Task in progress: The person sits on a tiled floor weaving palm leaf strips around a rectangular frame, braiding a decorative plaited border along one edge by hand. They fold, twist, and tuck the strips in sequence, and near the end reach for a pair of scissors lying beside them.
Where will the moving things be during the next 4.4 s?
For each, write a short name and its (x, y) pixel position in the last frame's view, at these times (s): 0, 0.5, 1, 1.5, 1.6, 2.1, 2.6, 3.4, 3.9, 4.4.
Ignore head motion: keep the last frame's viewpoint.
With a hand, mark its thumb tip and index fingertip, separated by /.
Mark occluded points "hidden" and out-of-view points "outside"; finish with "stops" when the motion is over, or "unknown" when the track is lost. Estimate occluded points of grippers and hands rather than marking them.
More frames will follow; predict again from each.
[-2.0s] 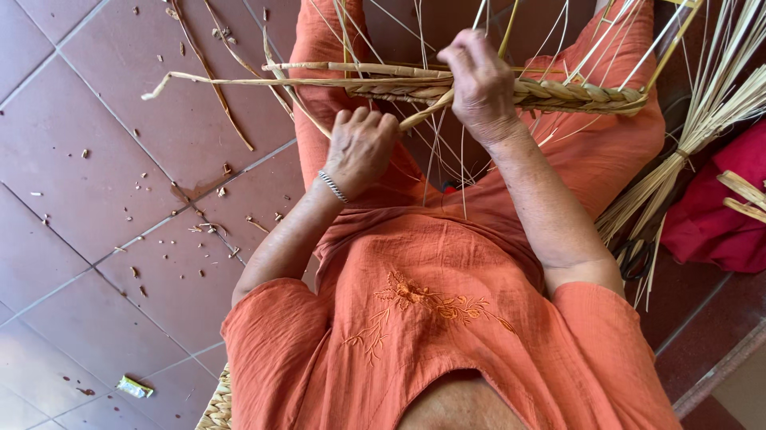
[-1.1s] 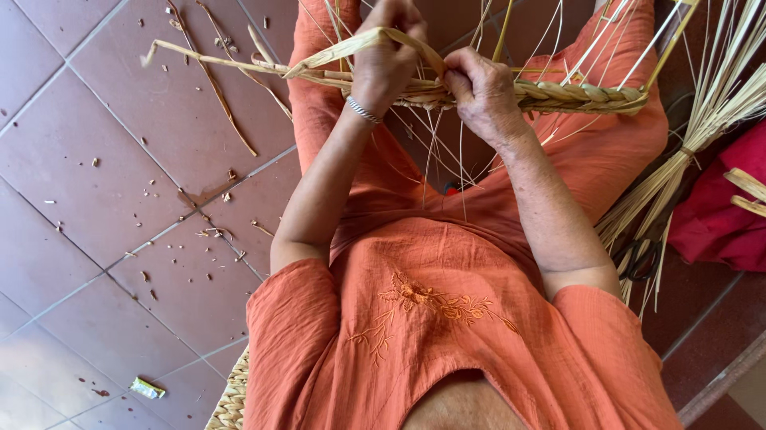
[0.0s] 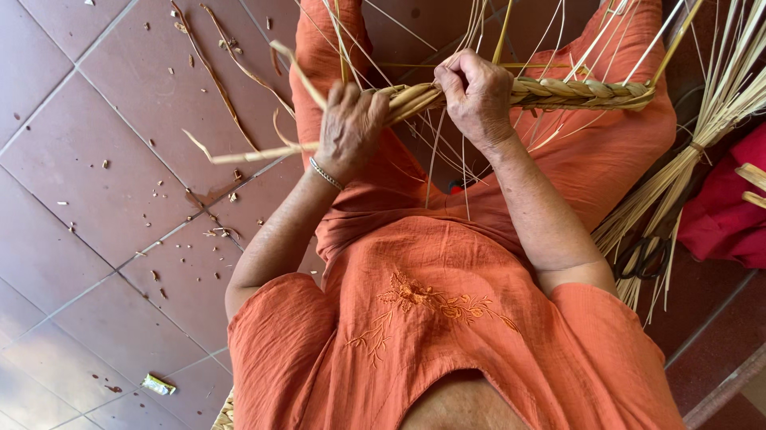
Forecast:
yellow rectangular frame with braided border: (515, 92) (509, 88) (441, 80) (452, 79) (459, 83) (494, 86) stops
long dried palm leaf strip: hidden hidden hidden hidden (762, 184) (644, 198) (547, 202) (548, 216) (555, 219) (550, 224)
black scissors: (647, 254) (647, 254) (647, 254) (647, 254) (647, 254) (647, 254) (647, 254) (650, 256) (631, 225) (612, 223)
left hand: (379, 106)/(378, 106) (316, 89)/(301, 86) (291, 67)/(289, 61) (312, 64)/(313, 54) (359, 91)/(365, 74) (453, 83)/(458, 80) (477, 59)/(497, 49) (554, 139)/(559, 134) (556, 153)/(561, 150) (559, 150)/(557, 149)
right hand: (439, 64)/(447, 73) (434, 61)/(445, 40) unknown

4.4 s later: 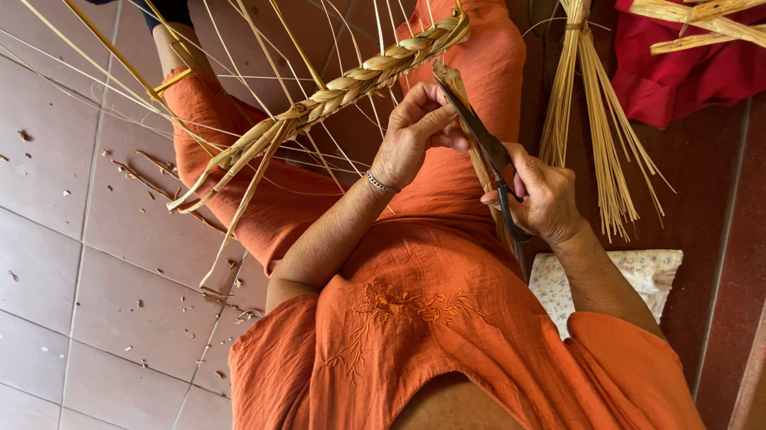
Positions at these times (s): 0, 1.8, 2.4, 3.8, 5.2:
yellow rectangular frame with braided border: (339, 93) (339, 93) (375, 75) (360, 82) (371, 81)
long dried palm leaf strip: (485, 173) hidden (203, 200) (196, 211) (300, 205)
black scissors: (492, 153) hidden (546, 143) stops
right hand: (477, 194)/(498, 145) (488, 80)/(483, 73) (323, 96)/(319, 90) (309, 116)/(298, 108) (291, 121)/(296, 113)

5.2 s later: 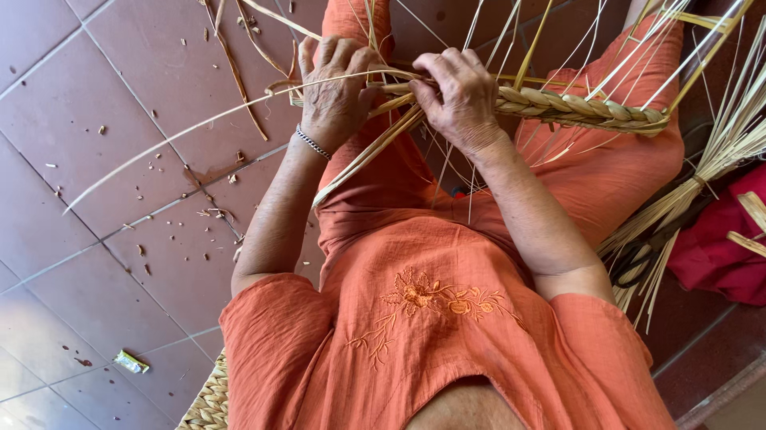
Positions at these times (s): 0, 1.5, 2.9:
long dried palm leaf strip: (365, 155) (225, 33) (356, 23)
left hand: (378, 85)/(374, 59) (380, 81)/(384, 65) (387, 48)/(371, 57)

